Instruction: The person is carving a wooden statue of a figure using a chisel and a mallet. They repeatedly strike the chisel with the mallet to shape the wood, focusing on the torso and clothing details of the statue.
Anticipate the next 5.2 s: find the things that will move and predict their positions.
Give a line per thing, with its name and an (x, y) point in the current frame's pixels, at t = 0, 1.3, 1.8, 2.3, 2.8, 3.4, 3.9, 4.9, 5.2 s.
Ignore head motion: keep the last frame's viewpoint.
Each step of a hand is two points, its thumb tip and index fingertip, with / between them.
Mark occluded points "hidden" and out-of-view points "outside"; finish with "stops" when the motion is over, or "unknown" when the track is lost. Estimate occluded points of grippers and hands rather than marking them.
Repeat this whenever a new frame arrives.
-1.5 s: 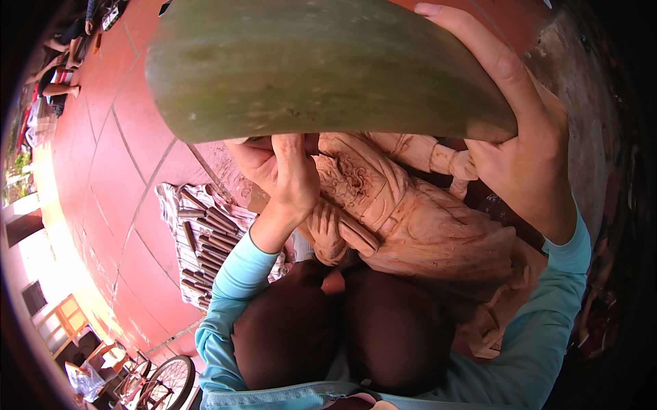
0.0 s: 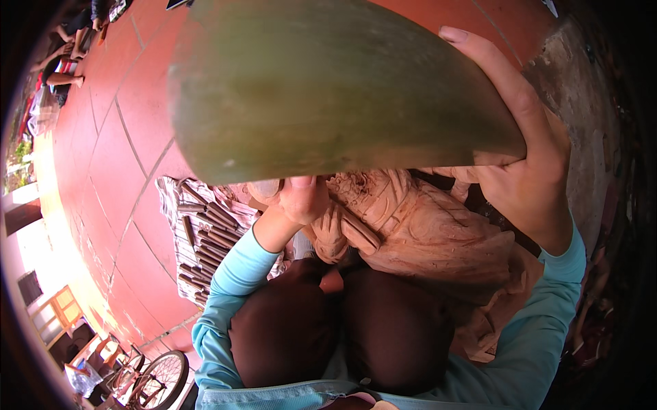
green wooden mallet: (349, 97) (478, 212) (483, 229) (487, 227) (495, 210) (500, 199) (483, 214) (488, 219) (494, 226)
wood-handled chisel: (266, 189) (328, 120) (318, 103) (260, 108) (202, 251) hidden hidden hidden hidden
wood-handled flat chisel: hidden hidden hidden hidden hidden hidden (243, 246) (231, 124) (291, 108)
left hand: (308, 165)/(307, 140) (328, 135)/(324, 108) (320, 125)/(306, 104) (278, 110)/(261, 107) (211, 247)/(202, 252) (233, 244)/(229, 243) (245, 237)/(246, 240) (282, 137)/(235, 106) (328, 133)/(313, 82)
right hand: (452, 118)/(455, 38) (472, 247)/(480, 208) (469, 256)/(479, 231) (471, 253)/(480, 234) (477, 241)/(484, 227) (483, 232)/(490, 215) (468, 241)/(475, 217) (471, 246)/(481, 233) (474, 249)/(485, 230)

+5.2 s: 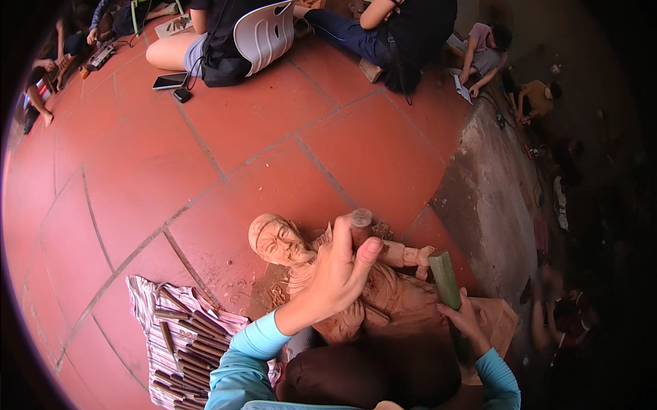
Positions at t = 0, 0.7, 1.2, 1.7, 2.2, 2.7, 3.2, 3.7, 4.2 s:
green wooden mallet: (448, 289) (450, 277) (463, 265) (526, 279) (510, 256) (501, 274) (535, 298) (499, 318) (516, 306)
wood-handled flat chisel: (359, 238) (397, 293) (396, 286) (395, 283) (393, 280) (396, 288) (397, 294) (371, 301) (394, 298)
left hand: (387, 250)/(371, 223) (445, 316)/(446, 287) (446, 303)/(443, 270) (440, 298)/(436, 264) (442, 290)/(435, 259) (441, 303)/(438, 272) (434, 315)/(436, 282) (398, 334)/(403, 287) (435, 320)/(438, 281)
right hand: (439, 308)/(442, 295) (447, 296)/(455, 280) (458, 302)/(467, 286) (490, 289)/(506, 266) (490, 282)/(506, 257) (485, 289)/(502, 266) (484, 288)/(515, 266) (472, 293)/(486, 279) (469, 299)/(505, 272)

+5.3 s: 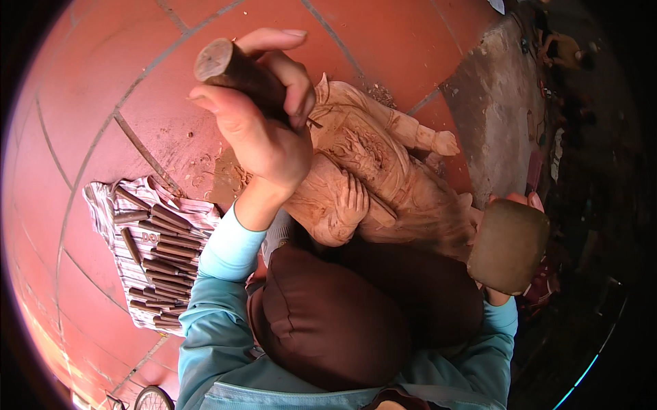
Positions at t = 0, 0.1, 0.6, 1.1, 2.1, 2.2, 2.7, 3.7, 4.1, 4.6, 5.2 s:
green wooden mallet: (508, 246) (539, 238) (535, 237) (547, 217) (549, 230) (526, 224) (541, 259) (557, 239) (543, 229) (562, 266) (539, 226)
wood-handled flat chisel: (269, 94) (416, 183) (421, 196) (426, 186) (423, 187) (434, 192) (421, 193) (419, 191) (417, 199) (423, 188) (414, 193)
left hand: (237, 158)/(340, 69) (436, 223)/(439, 143) (474, 250)/(478, 212) (480, 235)/(487, 189) (476, 238)/(473, 185) (469, 245)/(466, 174) (473, 248)/(479, 206) (469, 240)/(468, 195) (469, 252)/(480, 220) (474, 234)/(487, 190) (464, 236)/(466, 200)
right hand: (490, 208)/(519, 189) (485, 211)/(514, 191) (480, 221)/(529, 202) (496, 214)/(509, 202) (499, 211)/(530, 194) (494, 215)/(529, 198) (498, 219)/(534, 205) (492, 215)/(529, 197) (490, 213)/(512, 198) (510, 213)/(532, 207) (488, 222)/(513, 203)

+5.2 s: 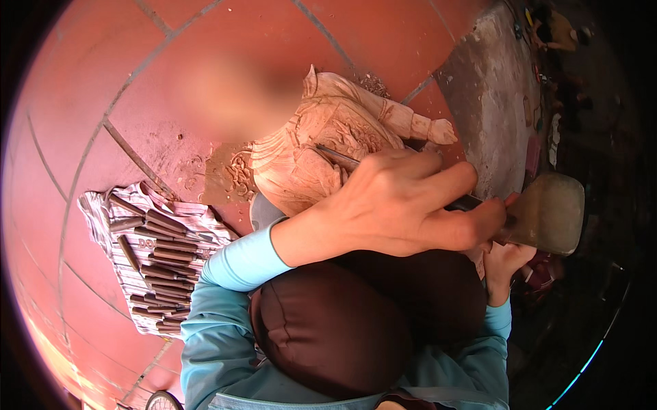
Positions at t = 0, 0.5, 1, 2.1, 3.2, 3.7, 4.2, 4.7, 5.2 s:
green wooden mallet: (544, 214) (558, 230) (522, 218) (555, 256) (574, 255) (529, 187) (545, 204) (547, 216) (553, 221)
wood-handled flat chisel: (411, 186) (419, 178) (425, 175) (426, 180) (430, 177) (429, 174) (424, 173) (433, 175) (437, 164)
left hand: (468, 230)/(468, 191) (487, 223)/(496, 179) (470, 217)/(470, 158) (483, 234)/(492, 192) (480, 230)/(486, 181) (480, 223)/(482, 176) (475, 211)/(490, 171) (490, 220)/(499, 179) (495, 208)/(500, 161)
right hand: (491, 212)/(516, 191) (502, 210)/(541, 188) (499, 207)/(526, 188) (510, 217)/(554, 199) (516, 204)/(554, 194) (507, 195)/(522, 183) (494, 204)/(512, 189) (495, 210)/(524, 191) (498, 208)/(539, 187)

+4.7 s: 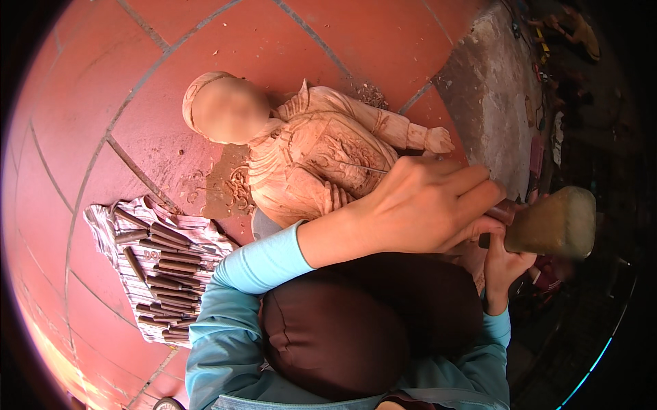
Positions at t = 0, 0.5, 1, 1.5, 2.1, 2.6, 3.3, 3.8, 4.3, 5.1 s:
green wooden mallet: (547, 224) (554, 230) (528, 267) (500, 264) (548, 277) (499, 287) (551, 271) (558, 278) (520, 236) (451, 201)
wood-handled flat chisel: (426, 189) (428, 179) (400, 227) (323, 120) (408, 211) (405, 221) (412, 211) (409, 206) (415, 196) (286, 256)
left hand: (484, 233)/(493, 191) (488, 222)/(493, 173) (427, 294)/(451, 223) (398, 252)/(410, 162) (460, 279)/(474, 234) (434, 299)/(457, 229) (457, 254)/(480, 242) (474, 260)/(496, 214) (459, 191)/(466, 170) (307, 257)/(295, 245)
right hand: (494, 220)/(524, 200) (497, 217)/(539, 195) (510, 211)/(558, 203) (498, 206)/(533, 197) (499, 224)/(543, 203) (507, 212)/(535, 211) (497, 218)/(553, 203) (500, 222)/(563, 212) (501, 213)/(530, 191) (433, 234)/(444, 208)

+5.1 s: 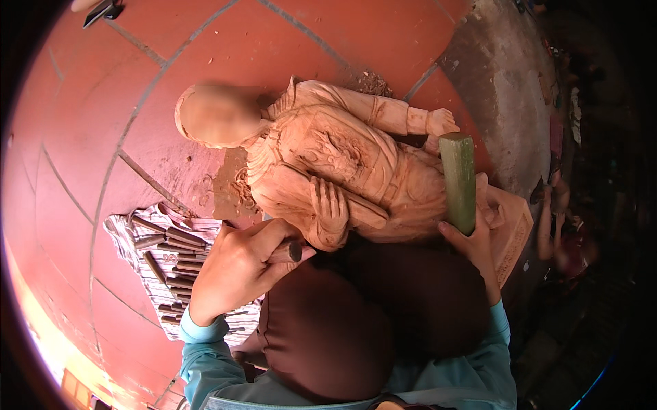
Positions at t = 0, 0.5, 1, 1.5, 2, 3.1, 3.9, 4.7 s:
green wooden mallet: (460, 187) (460, 177) (469, 179) (472, 171) (483, 165) (476, 160) (469, 181) (557, 218)
wood-handled flat chisel: (279, 253) (217, 263) (206, 285) (202, 290) (200, 287) hidden hidden hidden
wood-handled narrow gouge: hidden hidden hidden hidden hidden (199, 258) (210, 268) (437, 208)
left hand: (300, 254)/(287, 242) (233, 257)/(225, 257) (220, 278)/(214, 274) (209, 294)/(201, 287) (204, 287)/(197, 288) (223, 263)/(222, 265) (207, 255)/(210, 254) (489, 242)/(504, 217)
right hand: (442, 223)/(454, 194) (448, 213)/(448, 194) (458, 203)/(457, 198) (456, 199)/(456, 185) (458, 186)/(454, 174) (461, 190)/(458, 170) (457, 200)/(454, 176) (497, 219)/(517, 181)

